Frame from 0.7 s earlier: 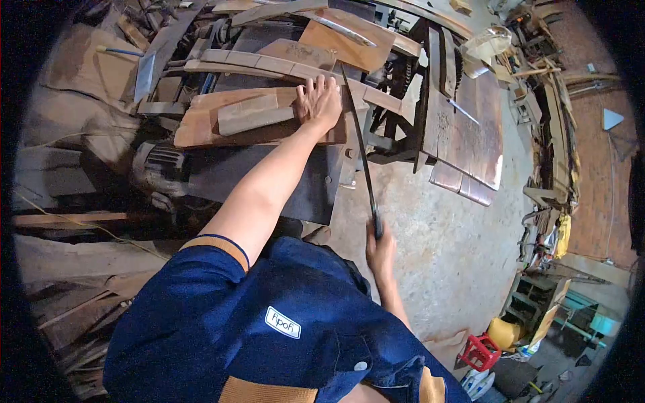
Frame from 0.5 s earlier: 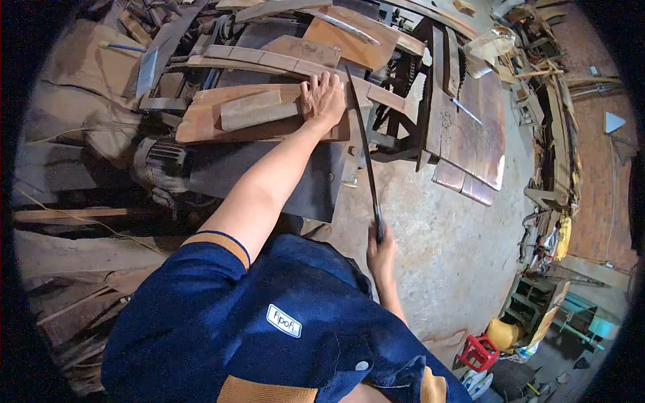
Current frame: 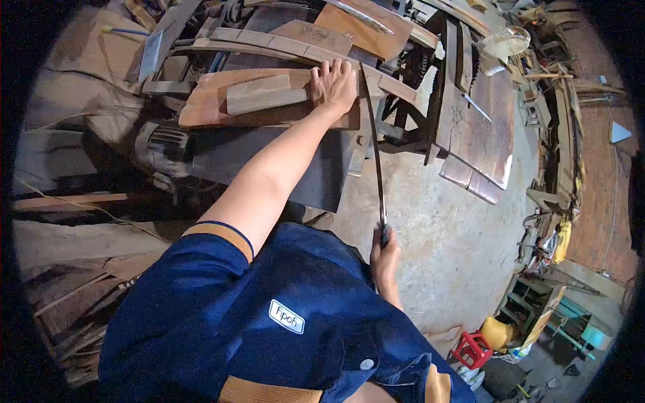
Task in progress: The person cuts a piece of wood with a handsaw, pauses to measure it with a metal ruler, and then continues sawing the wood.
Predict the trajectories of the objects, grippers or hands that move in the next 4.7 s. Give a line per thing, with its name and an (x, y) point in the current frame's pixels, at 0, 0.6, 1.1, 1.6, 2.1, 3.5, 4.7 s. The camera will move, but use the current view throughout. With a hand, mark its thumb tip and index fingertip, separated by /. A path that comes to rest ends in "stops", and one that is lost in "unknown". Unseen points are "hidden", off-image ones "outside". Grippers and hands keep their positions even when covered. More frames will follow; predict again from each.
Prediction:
handsaw with black handle: (378, 166) (374, 144) (374, 143) (377, 140) (376, 134) (368, 100) (370, 88)
short grey-brown wood block: (288, 91) (290, 90) (288, 87) (284, 86) (282, 86) (286, 96) (300, 104)
left hand: (352, 74)/(345, 69) (353, 74)/(346, 70) (350, 69)/(343, 67) (349, 69)/(343, 65) (349, 68)/(343, 62) (326, 106)/(301, 80) (320, 110)/(306, 99)
right hand: (375, 228)/(380, 225) (371, 204)/(377, 202) (371, 203)/(376, 200) (370, 217)/(371, 209) (371, 208)/(373, 201) (372, 155)/(375, 161) (395, 142)/(396, 140)

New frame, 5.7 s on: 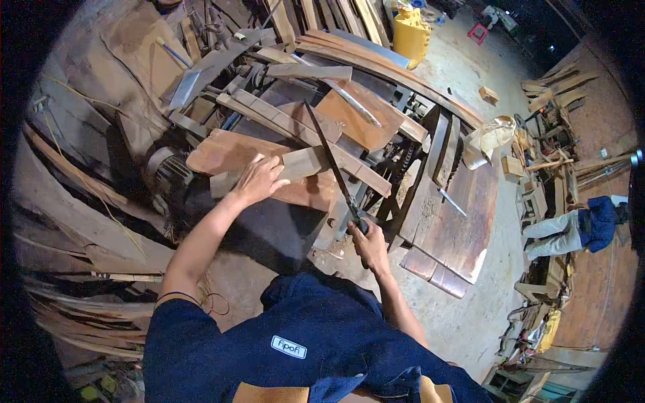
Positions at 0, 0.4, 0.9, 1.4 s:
handsaw with black handle: (337, 171) (340, 175) (340, 163) (360, 152)
short grey-brown wood block: (273, 170) (273, 169) (274, 177) (299, 168)
left hand: (286, 182)/(279, 170) (286, 180)/(279, 168) (309, 177)/(301, 145) (316, 177)/(313, 171)

